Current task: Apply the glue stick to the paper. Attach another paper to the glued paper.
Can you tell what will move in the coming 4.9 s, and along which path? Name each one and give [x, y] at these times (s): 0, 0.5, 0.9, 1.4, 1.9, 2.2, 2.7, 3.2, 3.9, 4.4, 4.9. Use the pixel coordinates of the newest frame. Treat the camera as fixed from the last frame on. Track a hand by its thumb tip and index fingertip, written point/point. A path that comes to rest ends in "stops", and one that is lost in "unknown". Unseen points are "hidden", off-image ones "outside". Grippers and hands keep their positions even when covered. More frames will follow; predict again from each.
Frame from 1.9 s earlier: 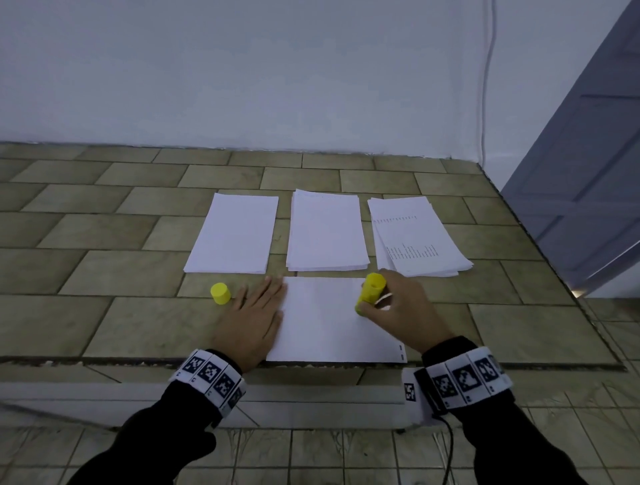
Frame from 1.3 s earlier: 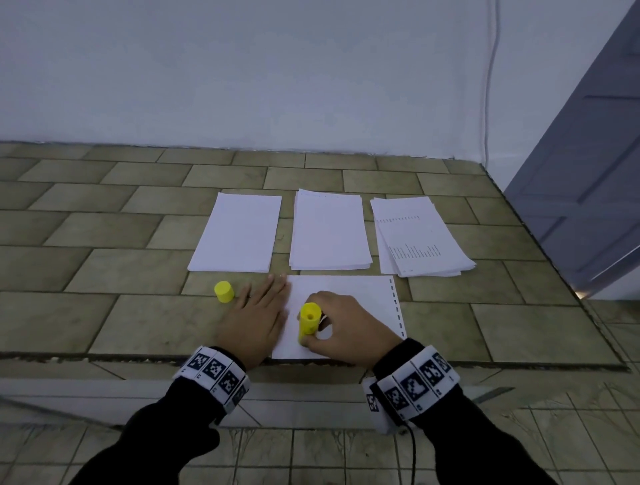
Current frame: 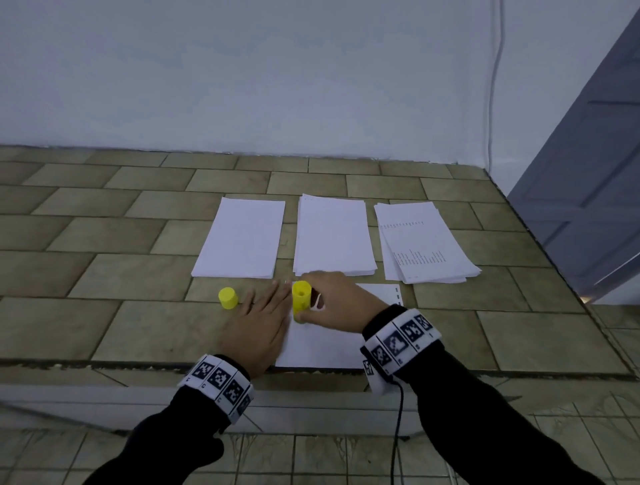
yellow glue stick: [301, 299] [330, 290] [349, 325] [355, 269] [402, 319] [400, 308] [402, 266] [457, 280] [476, 273] stops
sheet with printed list: [424, 241] [424, 241] [424, 241] [424, 241] [424, 241] [424, 241] [424, 241] [424, 241] [424, 241] [421, 236] [392, 227]
left hand: [286, 314]/[291, 303] [310, 333]/[295, 286] [316, 344]/[298, 289] [314, 344]/[295, 285] [313, 339]/[291, 286] [314, 341]/[290, 287] [315, 340]/[291, 290] [316, 346]/[291, 286] [307, 328]/[291, 288] [305, 325]/[289, 285] [290, 307]/[281, 278]
right hand: [297, 313]/[301, 299] [323, 304]/[329, 294] [341, 338]/[340, 326] [351, 283]/[357, 278] [392, 335]/[390, 318] [390, 324]/[387, 308] [390, 278]/[393, 255] [447, 287]/[455, 275] [431, 304]/[440, 314] [406, 275]/[421, 264] [393, 256]/[399, 248]

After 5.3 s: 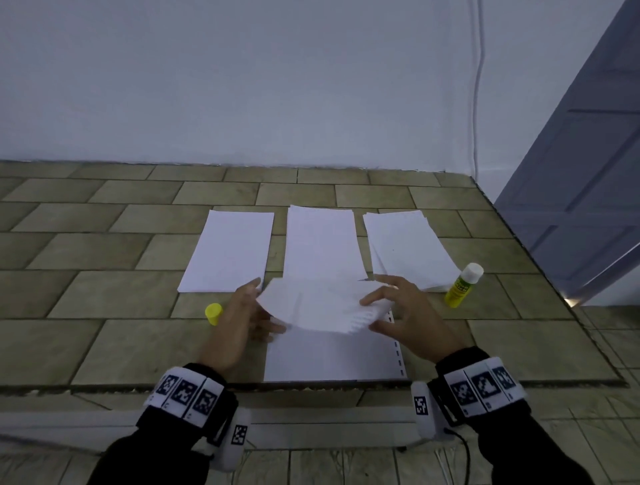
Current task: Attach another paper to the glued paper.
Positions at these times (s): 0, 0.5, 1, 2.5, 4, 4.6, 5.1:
sheet with printed list: [324, 303] [328, 309] [334, 333] stops
left hand: [263, 280]/[269, 278] [278, 322]/[286, 301] [282, 334]/[287, 320] [282, 340]/[284, 325] [290, 328]/[280, 303] [291, 327]/[279, 308] [304, 334]/[283, 292]
right hand: [364, 325]/[362, 304] [390, 321]/[385, 304] [388, 340]/[386, 326] [390, 348]/[385, 329] [346, 321]/[361, 308] [366, 331]/[375, 294] [366, 310]/[358, 292]

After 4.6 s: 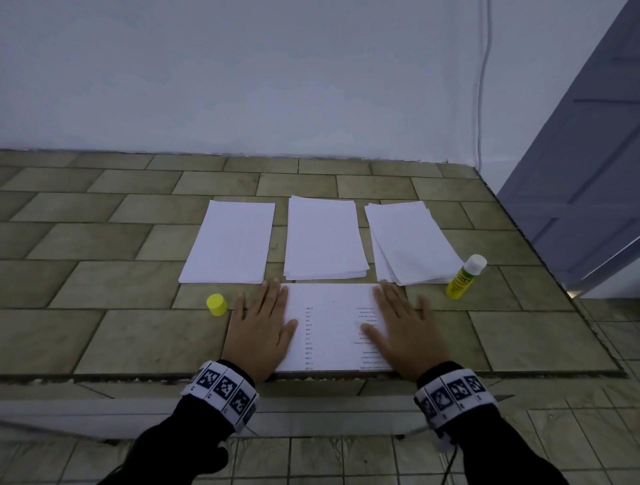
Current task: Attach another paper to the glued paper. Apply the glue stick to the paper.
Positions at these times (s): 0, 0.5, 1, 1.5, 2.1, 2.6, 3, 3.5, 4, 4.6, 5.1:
yellow glue stick: [465, 277] [465, 277] [465, 277] [465, 277] [465, 277] [465, 277] [465, 277] [465, 277] [469, 275] [461, 276] [440, 283]
sheet with printed list: [333, 326] [333, 326] [337, 330] [345, 313] [328, 236] [323, 239] stops
blank sheet with dashed edge: [231, 241] [231, 241] [231, 241] [231, 241] [231, 241] [231, 241] [231, 241] [231, 241] [235, 238] [317, 239] [334, 323]
left hand: [293, 318]/[281, 299] [306, 325]/[285, 283] [307, 326]/[285, 285] [307, 326]/[285, 282] [305, 327]/[288, 282] [307, 326]/[288, 285] [304, 321]/[286, 304] [257, 256]/[234, 240] [246, 265]/[230, 252] [296, 272]/[292, 242] [280, 356]/[309, 319]
right hand: [368, 322]/[376, 285] [367, 301]/[359, 283] [372, 293]/[375, 280] [384, 262]/[380, 256] [368, 252]/[365, 243] [360, 259]/[357, 250] [376, 229]/[373, 222] [442, 254]/[482, 244] [455, 276]/[467, 270] [447, 285]/[457, 267] [429, 289]/[438, 261]

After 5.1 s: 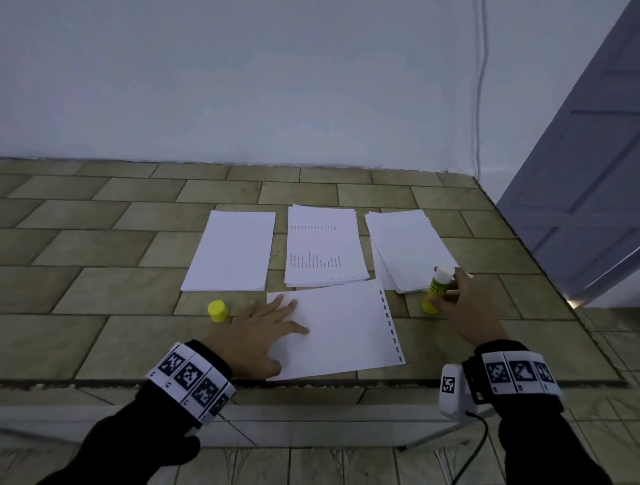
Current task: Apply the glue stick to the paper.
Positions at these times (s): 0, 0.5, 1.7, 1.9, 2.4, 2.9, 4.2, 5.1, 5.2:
yellow glue stick: [437, 290] [364, 287] [338, 281] [374, 284] [289, 303] [336, 305] [296, 334] [333, 337] [309, 333]
left hand: [280, 363]/[309, 326] [295, 337]/[279, 301] [293, 341]/[278, 297] [293, 342]/[278, 298] [300, 348]/[278, 296] [299, 349]/[278, 297] [306, 370]/[276, 297] stops
right hand: [429, 296]/[437, 269] [360, 292]/[365, 278] [336, 282]/[347, 280] [374, 281]/[382, 278] [283, 314]/[291, 299] [331, 314]/[341, 309] [296, 349]/[299, 332] [330, 339]/[334, 324] [311, 340]/[315, 323]

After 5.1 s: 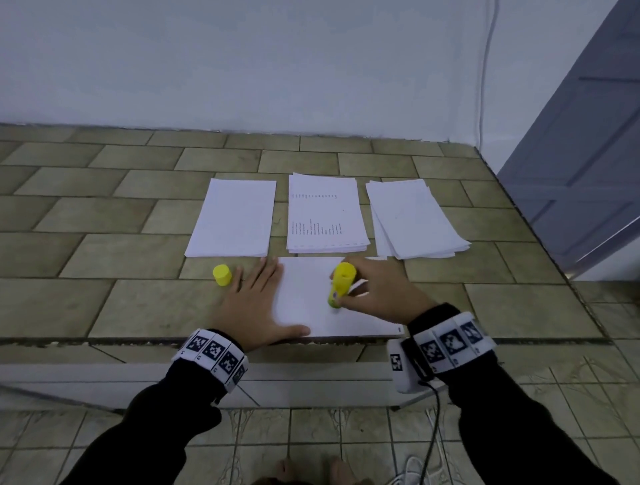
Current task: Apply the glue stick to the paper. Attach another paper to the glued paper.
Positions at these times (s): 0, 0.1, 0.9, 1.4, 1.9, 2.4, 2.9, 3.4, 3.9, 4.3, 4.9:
yellow glue stick: [341, 284] [317, 283] [302, 242] [337, 295] [338, 243] [379, 288] [381, 241] [399, 267] [452, 243] stops
left hand: [308, 328]/[279, 262] [309, 328]/[280, 262] [307, 325]/[278, 263] [307, 320]/[280, 264] [307, 320]/[279, 262] [307, 320]/[278, 264] [306, 321]/[279, 265] [306, 321]/[280, 265] [305, 317]/[280, 270] [303, 313]/[278, 266] [302, 308]/[279, 264]
right hand: [332, 299]/[336, 285] [314, 300]/[318, 285] [300, 261]/[303, 250] [330, 315]/[330, 304] [334, 263]/[339, 259] [369, 309]/[371, 299] [372, 260]/[378, 256] [403, 275]/[401, 260] [446, 256]/[463, 244] [417, 275]/[434, 287] [396, 245]/[402, 237]

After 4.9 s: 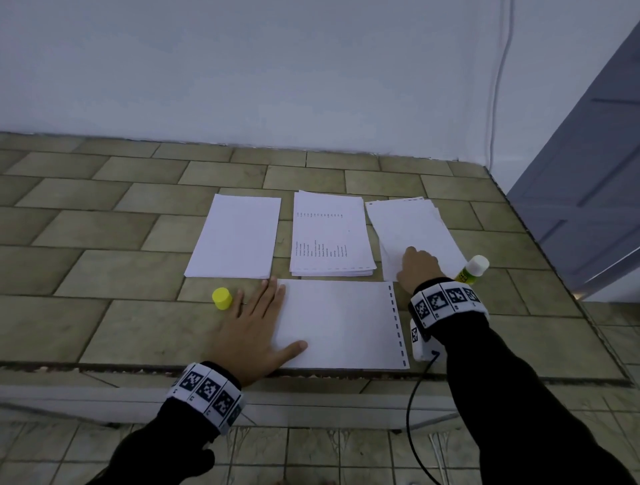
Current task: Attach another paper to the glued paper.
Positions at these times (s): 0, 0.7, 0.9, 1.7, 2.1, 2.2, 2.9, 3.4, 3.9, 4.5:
blank sheet with small dot: [412, 239] [358, 240] [330, 291] [342, 315] [343, 324] [343, 325] [343, 324] [342, 325] [337, 329] [337, 329]
left hand: [304, 338]/[282, 287] [275, 303]/[267, 271] [263, 269]/[278, 264] [288, 310]/[298, 297] [288, 320]/[294, 307] [288, 320]/[295, 308] [287, 324]/[291, 312] [288, 328]/[289, 301] [298, 311]/[290, 293] [295, 317]/[288, 293]
right hand: [404, 270]/[410, 261] [371, 274]/[373, 258] [366, 319]/[364, 300] [395, 322]/[393, 313] [392, 335]/[389, 320] [392, 336]/[390, 320] [392, 337]/[390, 321] [392, 337]/[386, 320] [304, 325]/[316, 289] [380, 315]/[393, 283]

